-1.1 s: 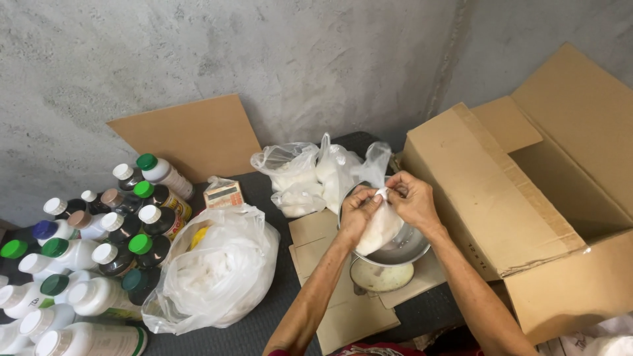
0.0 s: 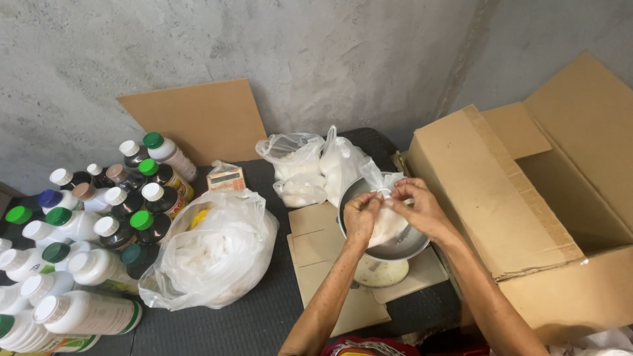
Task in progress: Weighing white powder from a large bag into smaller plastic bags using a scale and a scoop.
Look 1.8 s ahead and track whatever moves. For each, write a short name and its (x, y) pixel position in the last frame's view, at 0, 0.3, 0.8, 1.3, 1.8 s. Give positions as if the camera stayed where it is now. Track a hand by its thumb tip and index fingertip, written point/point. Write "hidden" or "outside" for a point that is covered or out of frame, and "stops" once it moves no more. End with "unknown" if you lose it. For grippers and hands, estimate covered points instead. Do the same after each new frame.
small knotted plastic bag of white powder: (387, 220) (389, 218) (391, 212) (384, 206) (371, 220)
left hand: (380, 196)/(379, 199) (385, 199)/(383, 195) (390, 199)/(385, 195) (349, 209)/(354, 198) (207, 244)/(210, 229)
right hand: (390, 201)/(392, 199) (393, 194)/(396, 193) (394, 187)/(395, 177) (392, 184)/(391, 180) (382, 184)/(392, 157)

